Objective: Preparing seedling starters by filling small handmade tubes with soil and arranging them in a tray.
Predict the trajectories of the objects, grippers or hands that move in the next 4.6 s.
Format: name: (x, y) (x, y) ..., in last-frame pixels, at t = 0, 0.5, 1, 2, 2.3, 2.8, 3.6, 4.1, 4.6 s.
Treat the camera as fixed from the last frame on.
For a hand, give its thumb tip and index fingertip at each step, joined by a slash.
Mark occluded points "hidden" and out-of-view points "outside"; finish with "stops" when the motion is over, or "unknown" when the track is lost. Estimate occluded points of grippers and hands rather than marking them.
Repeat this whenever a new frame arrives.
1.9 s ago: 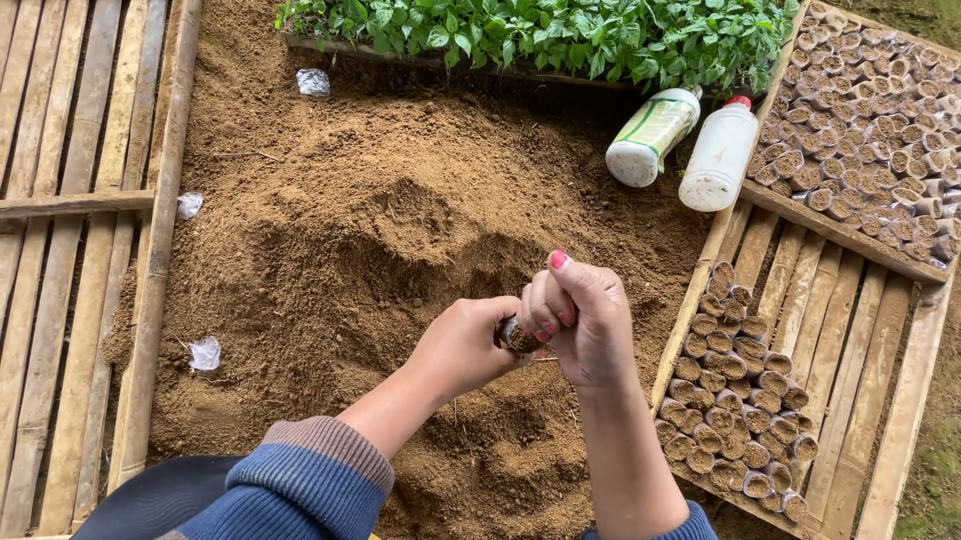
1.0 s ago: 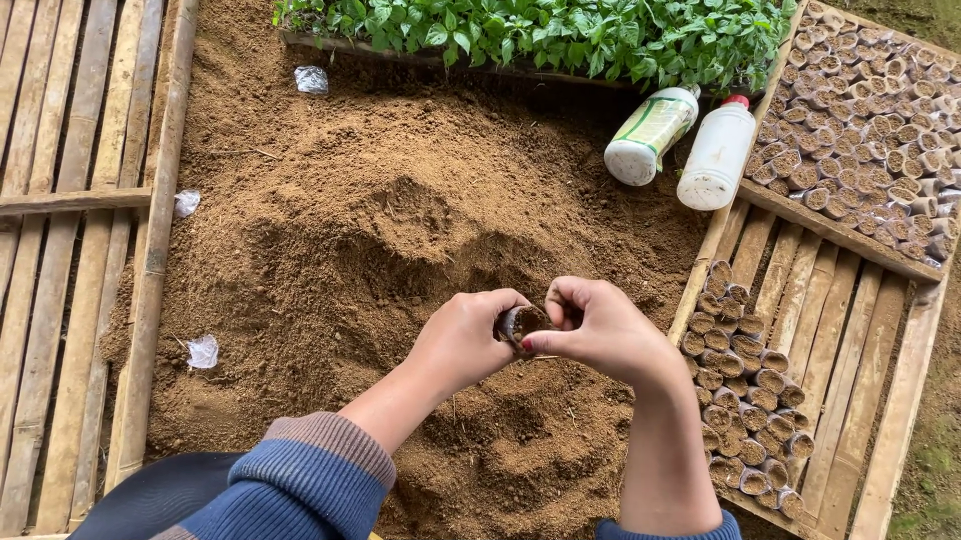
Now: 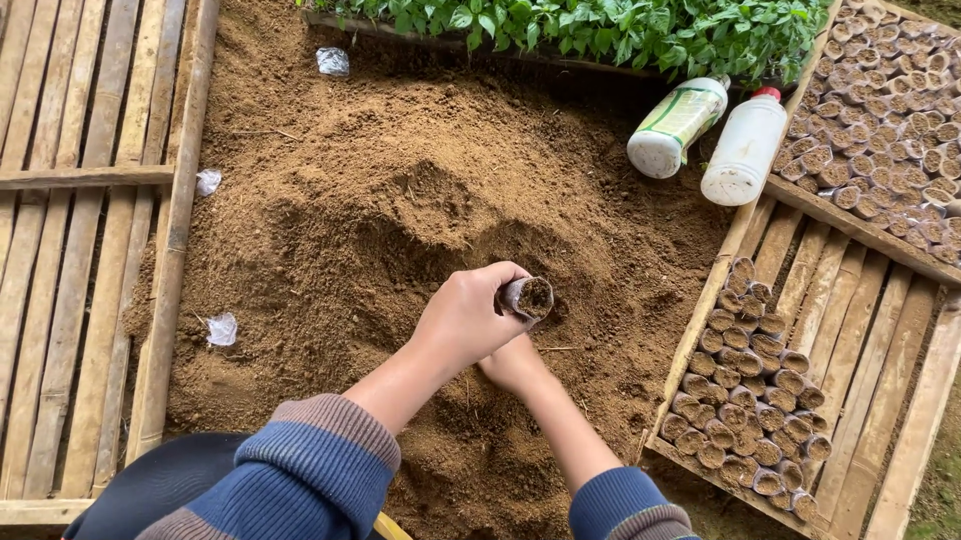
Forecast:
small plastic seedling tube: (529, 299) (538, 303) (543, 312) (542, 308) (544, 310) (539, 298) (541, 304) (541, 301) (532, 296)
left hand: (523, 321)/(532, 292) (534, 329)/(543, 296) (540, 339)/(548, 311) (537, 331)/(545, 303) (540, 336)/(546, 308) (538, 322)/(546, 291) (543, 327)/(552, 295) (547, 322)/(552, 291) (540, 318)/(546, 288)
right hand: (483, 313)/(489, 326) (560, 259)/(553, 287) (621, 219)/(615, 284) (563, 297)/(584, 277) (589, 238)/(592, 265) (548, 279)/(554, 242) (541, 286)/(554, 239) (535, 302)/(552, 244) (532, 312)/(547, 247)

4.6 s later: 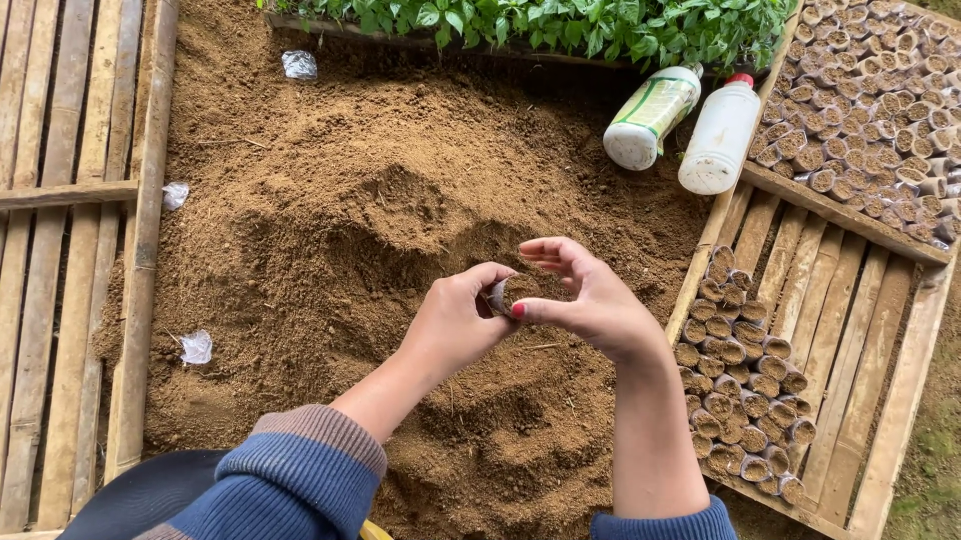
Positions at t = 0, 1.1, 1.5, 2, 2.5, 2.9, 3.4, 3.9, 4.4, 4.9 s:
right hand: (506, 316)/(520, 248) (519, 277)/(534, 230) (506, 291)/(522, 240) (499, 299)/(513, 243) (500, 293)/(508, 246) (506, 285)/(511, 245) (502, 285)/(508, 246) (501, 283)/(509, 246) (504, 281)/(508, 242) (495, 299)/(502, 250)

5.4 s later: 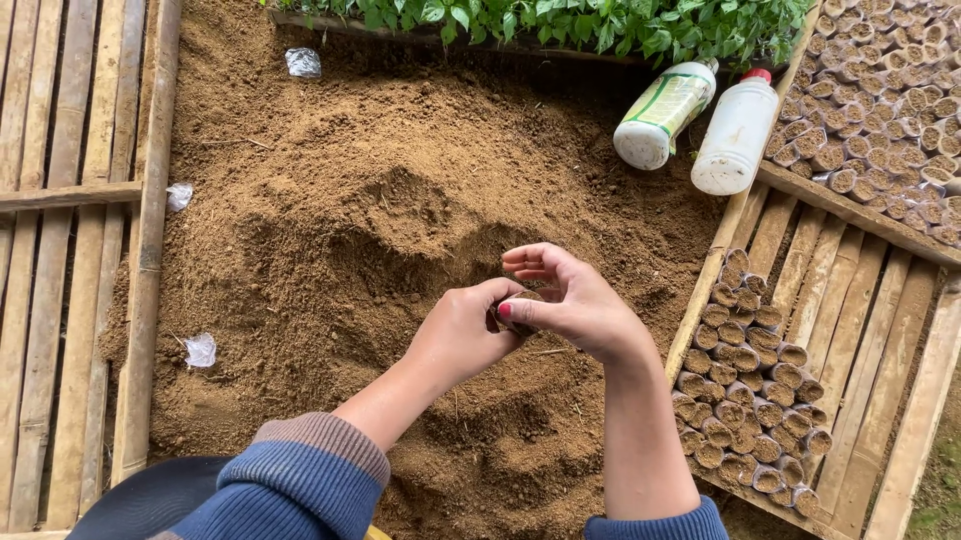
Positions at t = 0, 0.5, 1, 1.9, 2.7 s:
small plastic seedling tube: (515, 314) (518, 310) (527, 314) (512, 330) (545, 343)
left hand: (519, 336)/(529, 306) (518, 337)/(517, 318) (521, 342)/(528, 316) (522, 343)/(524, 336) (576, 377)/(574, 355)
right hand: (493, 316)/(502, 261) (522, 336)/(512, 292) (546, 297)/(547, 292) (510, 334)/(515, 327) (630, 386)/(553, 310)

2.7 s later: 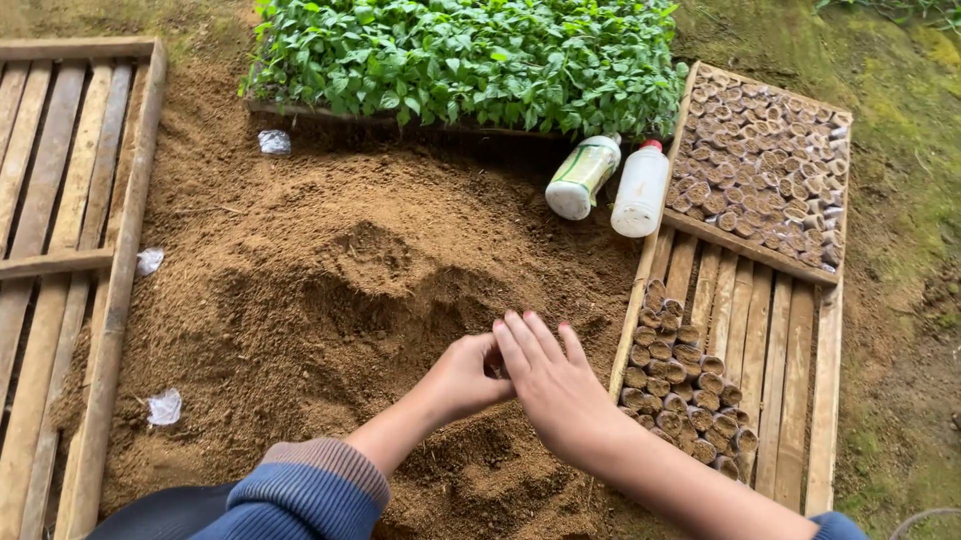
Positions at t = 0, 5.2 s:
left hand: (524, 387)/(522, 370) (458, 451)/(438, 423)
right hand: (569, 389)/(498, 327) (581, 392)/(581, 360)

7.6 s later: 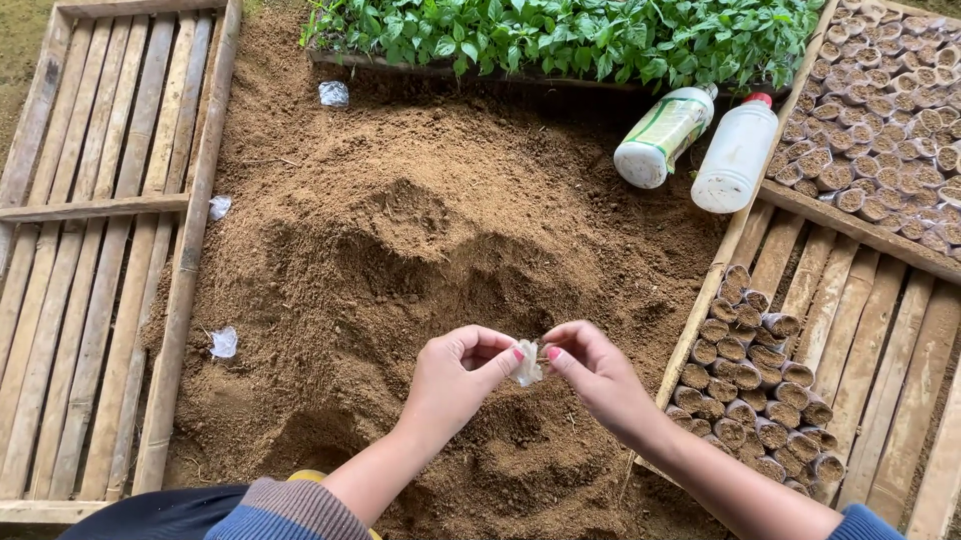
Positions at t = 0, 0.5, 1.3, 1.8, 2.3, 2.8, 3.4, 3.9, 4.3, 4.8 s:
small plastic seedling tube: (526, 363) (522, 354) (524, 351) (531, 350) (524, 351) (520, 344) (514, 342) (482, 332) (477, 345) (492, 362)
left hand: (522, 359)/(520, 350) (521, 363)/(513, 365) (513, 363)/(520, 342) (502, 367)/(527, 346) (511, 374)/(522, 329) (508, 375)/(513, 366) (497, 352)/(516, 345) (466, 355)/(477, 349) (457, 362)/(472, 364) (474, 381)/(484, 373)
right hand: (547, 356)/(539, 345) (530, 367)/(526, 361) (532, 372)/(527, 349) (547, 355)/(553, 335) (553, 362)/(544, 345) (517, 365)/(529, 368) (525, 360)/(523, 366) (473, 361)/(478, 362) (486, 375)/(499, 381) (541, 273)/(548, 306)

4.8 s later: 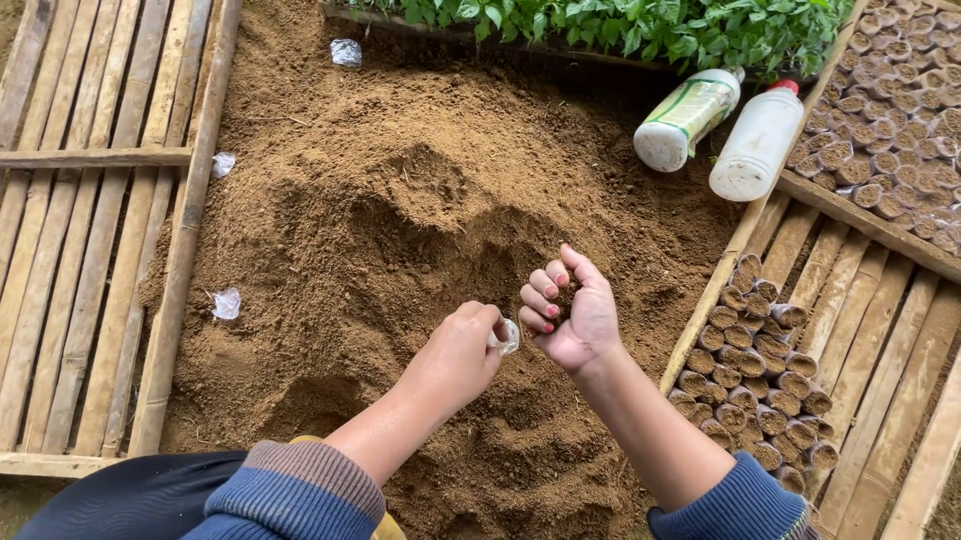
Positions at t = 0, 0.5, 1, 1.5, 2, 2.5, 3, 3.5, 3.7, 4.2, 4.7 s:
small plastic seedling tube: (506, 336) (513, 325) (511, 324) (515, 310) (514, 320) (515, 322) (517, 334) (518, 356) (520, 356) (517, 348) (518, 337)
left hand: (487, 354)/(498, 347) (488, 344)/(496, 345) (491, 342)/(499, 347) (492, 341)/(515, 337) (497, 335)/(514, 322) (479, 343)/(501, 331) (496, 359)/(516, 333) (514, 362)/(519, 346) (517, 363)/(520, 349) (517, 363)/(526, 338) (518, 358)/(515, 330)
right hand: (562, 248)/(568, 282) (520, 330)/(531, 322) (516, 338)/(523, 331) (533, 319)/(527, 316) (514, 327)/(522, 324) (514, 336)/(523, 337) (534, 311)/(534, 313) (555, 267)/(540, 317) (561, 270)/(544, 318) (559, 279)/(540, 328) (524, 347)/(531, 345)

